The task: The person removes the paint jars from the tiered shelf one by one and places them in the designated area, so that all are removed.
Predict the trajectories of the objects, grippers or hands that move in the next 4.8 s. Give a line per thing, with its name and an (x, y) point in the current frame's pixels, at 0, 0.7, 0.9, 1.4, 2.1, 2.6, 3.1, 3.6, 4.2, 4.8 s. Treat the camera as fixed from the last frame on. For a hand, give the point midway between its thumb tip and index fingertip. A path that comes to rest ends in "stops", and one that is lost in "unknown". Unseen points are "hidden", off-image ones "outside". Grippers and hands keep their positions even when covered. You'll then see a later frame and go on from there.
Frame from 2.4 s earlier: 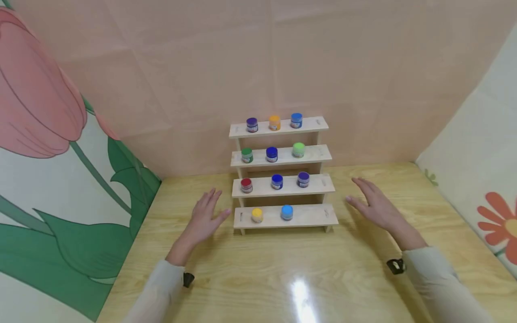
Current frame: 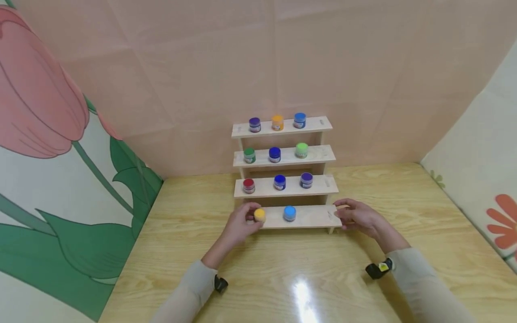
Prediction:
yellow paint jar: (259, 214) (252, 214) (245, 214) (228, 213) (216, 209) (219, 202) stops
left hand: (271, 215) (264, 215) (257, 214) (240, 213) (228, 209) (230, 201) (231, 199) (231, 192) (239, 202) (267, 208)

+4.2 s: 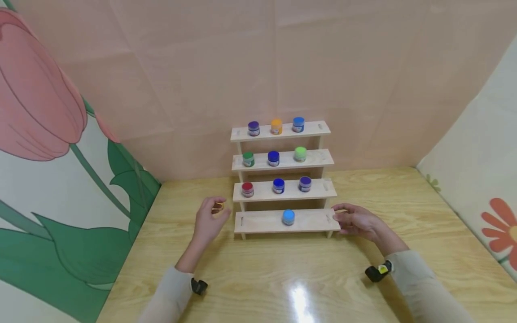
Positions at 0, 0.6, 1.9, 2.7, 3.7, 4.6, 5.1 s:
light blue paint jar: (288, 217) (288, 217) (288, 217) (288, 216) (260, 220) (218, 217) (208, 211)
left hand: (238, 205) (266, 212) (299, 213) (301, 216) (274, 221) (230, 218) (219, 212)

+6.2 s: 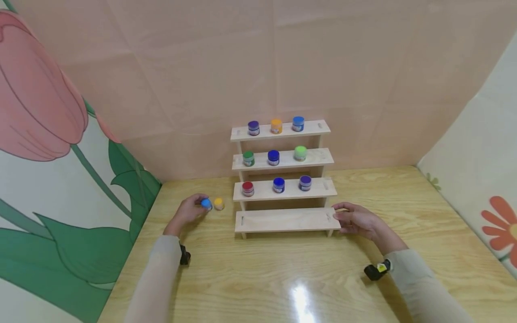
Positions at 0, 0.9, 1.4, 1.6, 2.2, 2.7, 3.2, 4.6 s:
red paint jar: (247, 188) (247, 188) (247, 188) (248, 189) (248, 188) (238, 189) (212, 195) (192, 207)
left hand: (217, 203) (245, 189) (257, 188) (259, 188) (260, 188) (251, 188) (225, 193) (203, 207)

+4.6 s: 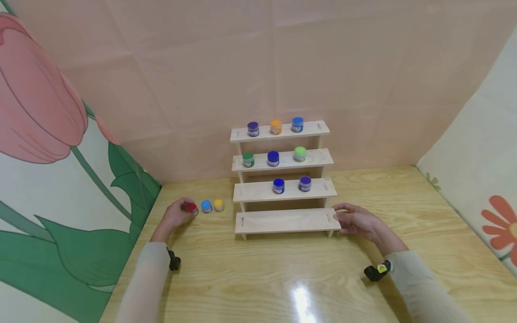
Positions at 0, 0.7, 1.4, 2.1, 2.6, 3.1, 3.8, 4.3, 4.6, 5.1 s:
dark blue paint jar: (279, 186) (279, 186) (279, 186) (279, 186) (279, 186) (279, 186) (277, 185) (257, 188) (240, 191) (221, 203)
left hand: (203, 208) (205, 197) (245, 186) (273, 186) (283, 184) (290, 184) (290, 185) (270, 188) (253, 192) (233, 203)

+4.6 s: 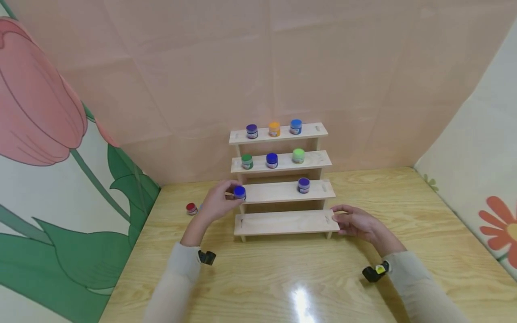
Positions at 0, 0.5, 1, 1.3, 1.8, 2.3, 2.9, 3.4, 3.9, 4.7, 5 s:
dark blue paint jar: (239, 193) (220, 205) (213, 215) (213, 217) (216, 219) stops
left hand: (252, 194) (232, 205) (226, 216) (226, 218) (229, 219) (229, 208) (254, 192) (277, 188) (296, 186) (311, 183) (315, 183)

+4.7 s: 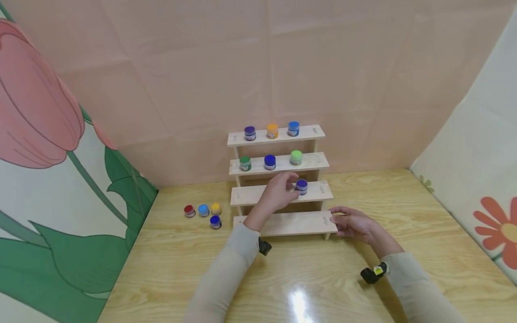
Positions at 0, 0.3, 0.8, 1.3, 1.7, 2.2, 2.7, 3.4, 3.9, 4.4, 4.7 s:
purple paint jar: (301, 187) (301, 187) (301, 186) (295, 185) (283, 190) (264, 195) (241, 199) (210, 208) (201, 213) (199, 218) (199, 220)
left hand: (309, 185) (313, 185) (314, 186) (307, 186) (295, 190) (277, 196) (253, 199) (222, 208) (214, 213) (211, 217) (210, 221)

